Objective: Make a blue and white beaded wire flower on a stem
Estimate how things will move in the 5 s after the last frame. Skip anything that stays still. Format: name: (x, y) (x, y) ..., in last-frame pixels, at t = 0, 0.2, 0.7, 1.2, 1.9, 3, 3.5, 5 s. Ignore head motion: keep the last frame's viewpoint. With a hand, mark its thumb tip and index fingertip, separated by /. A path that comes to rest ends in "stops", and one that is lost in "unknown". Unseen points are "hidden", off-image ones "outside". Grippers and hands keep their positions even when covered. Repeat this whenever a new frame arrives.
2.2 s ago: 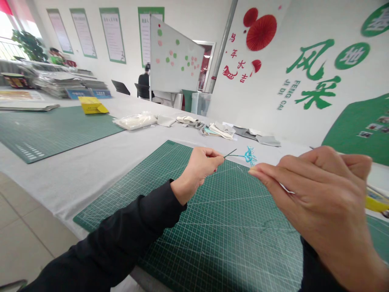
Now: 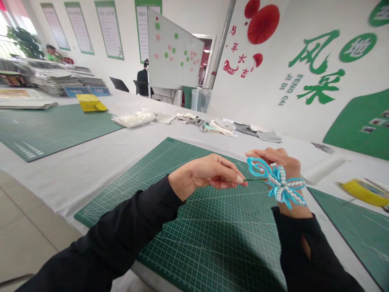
blue and white beaded flower on a green wire stem: (277, 182) (275, 175) (246, 127) (232, 126) (243, 148) (276, 210) (278, 157) (270, 115)
left hand: (244, 184)/(244, 185) (243, 177)/(242, 179) (231, 148)/(231, 151) (220, 146)/(220, 147) (220, 152)/(220, 154) (244, 191)/(242, 191) (243, 164)/(238, 166) (258, 137)/(250, 146)
right hand: (248, 153)/(246, 158) (258, 152)/(255, 156) (254, 155)/(254, 157) (257, 155)/(257, 158) (255, 161)/(254, 165) (255, 152)/(253, 156) (250, 155)/(250, 162) (242, 144)/(240, 159)

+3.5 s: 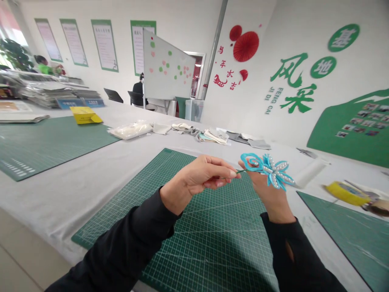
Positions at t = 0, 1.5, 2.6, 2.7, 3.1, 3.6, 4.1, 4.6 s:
blue and white beaded flower on a green wire stem: (266, 170) (257, 135) (310, 160) (304, 157) (279, 138) (250, 127) (259, 141) (255, 162)
left hand: (238, 177)/(235, 179) (249, 154)/(243, 161) (279, 178)/(271, 183) (269, 168)/(263, 175) (255, 153)/(248, 161) (235, 146)/(231, 149) (237, 151)/(234, 155) (229, 163)/(231, 167)
right hand: (244, 166)/(244, 172) (236, 157)/(235, 170) (236, 157)/(233, 161) (241, 157)/(238, 160) (258, 152)/(260, 158) (285, 158)/(286, 160) (280, 174)/(280, 176) unknown

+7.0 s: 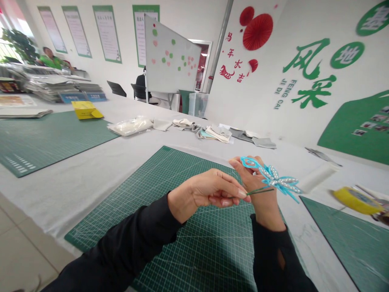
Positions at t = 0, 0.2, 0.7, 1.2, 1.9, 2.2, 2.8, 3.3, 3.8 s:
blue and white beaded flower on a green wire stem: (269, 179) (274, 184) (253, 155) (230, 134) (240, 146) (240, 162) (249, 208) (272, 209) (274, 195)
left hand: (249, 198)/(247, 200) (248, 195)/(244, 196) (231, 171)/(231, 173) (218, 154)/(220, 156) (219, 156)/(219, 160) (217, 163)/(220, 167) (223, 189)/(227, 193) (241, 202)/(238, 203) (243, 199)/(244, 198)
right hand: (233, 163)/(233, 170) (237, 164)/(232, 168) (254, 161)/(255, 165) (258, 160)/(257, 163) (249, 172)/(247, 173) (243, 174)/(244, 181) (253, 167)/(252, 171) (239, 160)/(237, 162) (234, 161)/(231, 165)

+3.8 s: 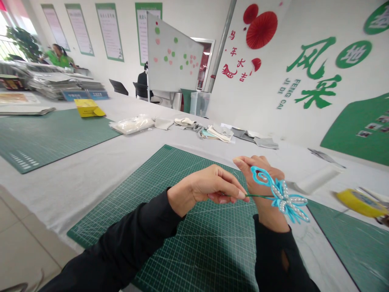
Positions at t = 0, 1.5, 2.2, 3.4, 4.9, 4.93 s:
blue and white beaded flower on a green wire stem: (277, 195) (240, 137) (238, 140) (266, 157) (266, 150) (266, 150)
left hand: (246, 199)/(247, 198) (227, 150)/(223, 154) (224, 150)/(221, 152) (248, 174)/(242, 177) (249, 171)/(246, 171) (250, 171)/(246, 171)
right hand: (236, 160)/(233, 165) (250, 158)/(248, 158) (239, 168)/(237, 170) (254, 159)/(253, 161) (254, 156)/(250, 160) (254, 156)/(250, 160)

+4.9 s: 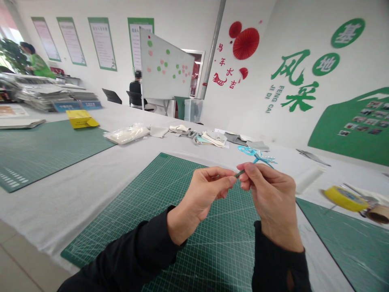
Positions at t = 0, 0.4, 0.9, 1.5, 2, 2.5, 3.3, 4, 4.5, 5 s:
blue and white beaded flower on a green wire stem: (253, 158) (249, 157) (249, 157) (249, 154) (248, 154) (249, 154) (242, 149) (249, 152) (272, 173) (275, 173)
left hand: (240, 179)/(237, 178) (238, 175)/(235, 177) (238, 176)/(236, 177) (236, 174)/(234, 174) (236, 174)/(235, 174) (236, 174)/(236, 172) (233, 170)/(232, 170) (239, 175)/(234, 182) (257, 197)/(244, 204) (259, 194)/(246, 200)
right hand: (243, 164)/(241, 167) (240, 162)/(232, 164) (238, 164)/(232, 165) (236, 164)/(230, 171) (237, 164)/(230, 166) (238, 164)/(230, 163) (234, 166)/(235, 167) (233, 169)/(233, 169) (240, 183)/(241, 188) (232, 178)/(234, 183)

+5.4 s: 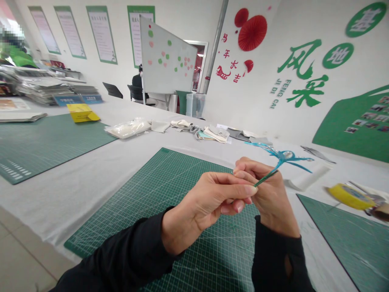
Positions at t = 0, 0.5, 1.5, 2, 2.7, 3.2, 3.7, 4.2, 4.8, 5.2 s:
blue and white beaded flower on a green wire stem: (280, 161) (277, 156) (285, 161) (284, 160) (249, 139) (239, 141) (249, 176) (260, 211) (270, 184) (251, 152)
left hand: (265, 189)/(252, 196) (263, 184)/(250, 187) (266, 189)/(252, 191) (264, 188)/(252, 188) (241, 165)/(232, 167) (226, 162)/(223, 161) (227, 182)/(229, 183) (230, 203)/(232, 204) (236, 189)/(237, 187) (226, 170)/(225, 169)
right hand: (234, 171)/(235, 177) (248, 168)/(249, 169) (247, 167)/(247, 167) (251, 167)/(253, 167) (252, 169)/(253, 171) (258, 177)/(255, 178) (276, 185)/(279, 193) (276, 170)/(275, 166) (248, 163)/(246, 165) (238, 166)/(238, 167)

